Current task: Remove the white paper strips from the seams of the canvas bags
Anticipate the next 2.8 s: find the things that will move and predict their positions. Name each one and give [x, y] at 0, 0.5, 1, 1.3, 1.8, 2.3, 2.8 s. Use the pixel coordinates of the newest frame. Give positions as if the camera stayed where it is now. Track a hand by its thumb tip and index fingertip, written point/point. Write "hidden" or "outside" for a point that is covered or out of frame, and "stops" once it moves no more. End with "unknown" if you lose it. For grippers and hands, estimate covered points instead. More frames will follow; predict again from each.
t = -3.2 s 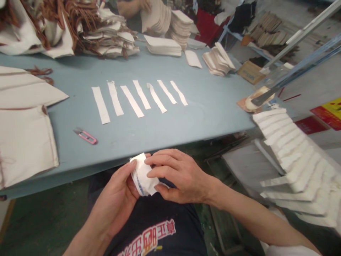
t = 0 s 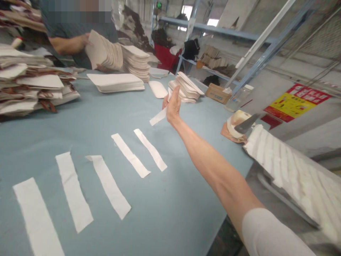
white paper strip: [159, 117] [161, 140] [168, 142] stops
right hand: [178, 86]/[165, 101] [175, 129]/[169, 146] outside/[193, 251] unknown

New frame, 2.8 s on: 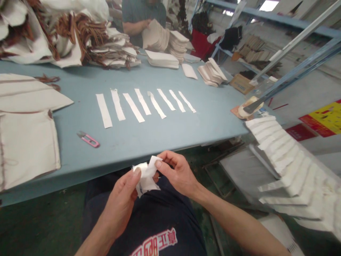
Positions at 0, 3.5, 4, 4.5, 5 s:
bunch of white paper strips: [145, 180] hidden [143, 167] [141, 167] [146, 169]
white paper strip: [153, 164] [206, 93] [204, 101] stops
right hand: [153, 162]/[155, 168] [206, 105]/[204, 107] [164, 166]/[156, 157] [157, 171]/[148, 171] [156, 157]/[155, 160]

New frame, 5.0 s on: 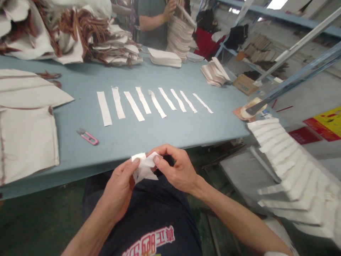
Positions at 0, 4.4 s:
bunch of white paper strips: [143, 169] [156, 146]
left hand: [144, 157]/[151, 160] [155, 132]/[158, 137]
right hand: [154, 158]/[152, 161] [209, 101]/[209, 101]

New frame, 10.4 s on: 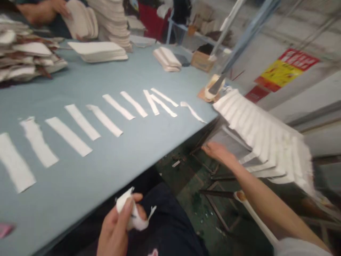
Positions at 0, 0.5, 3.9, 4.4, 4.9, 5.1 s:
bunch of white paper strips: [132, 212] [106, 232] hidden hidden hidden [181, 127]
left hand: [128, 199]/[137, 197] [86, 220]/[103, 200] unknown
right hand: [198, 143]/[200, 143] [120, 245]/[121, 210] [192, 120]/[192, 118] [192, 122]/[192, 119] [188, 124]/[189, 121] [188, 124]/[188, 124]

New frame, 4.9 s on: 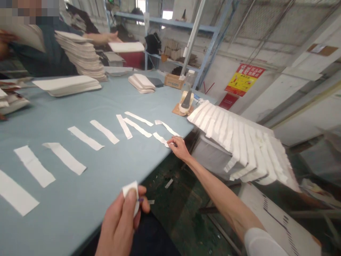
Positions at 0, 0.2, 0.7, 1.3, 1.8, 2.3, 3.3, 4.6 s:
bunch of white paper strips: hidden [152, 150] [152, 149] [153, 149] [121, 166] outside outside outside
right hand: [166, 142]/[167, 139] [166, 142]/[167, 142] [171, 142]/[168, 141] [181, 152]/[177, 150] [153, 156]/[151, 153] outside outside/[113, 225] outside

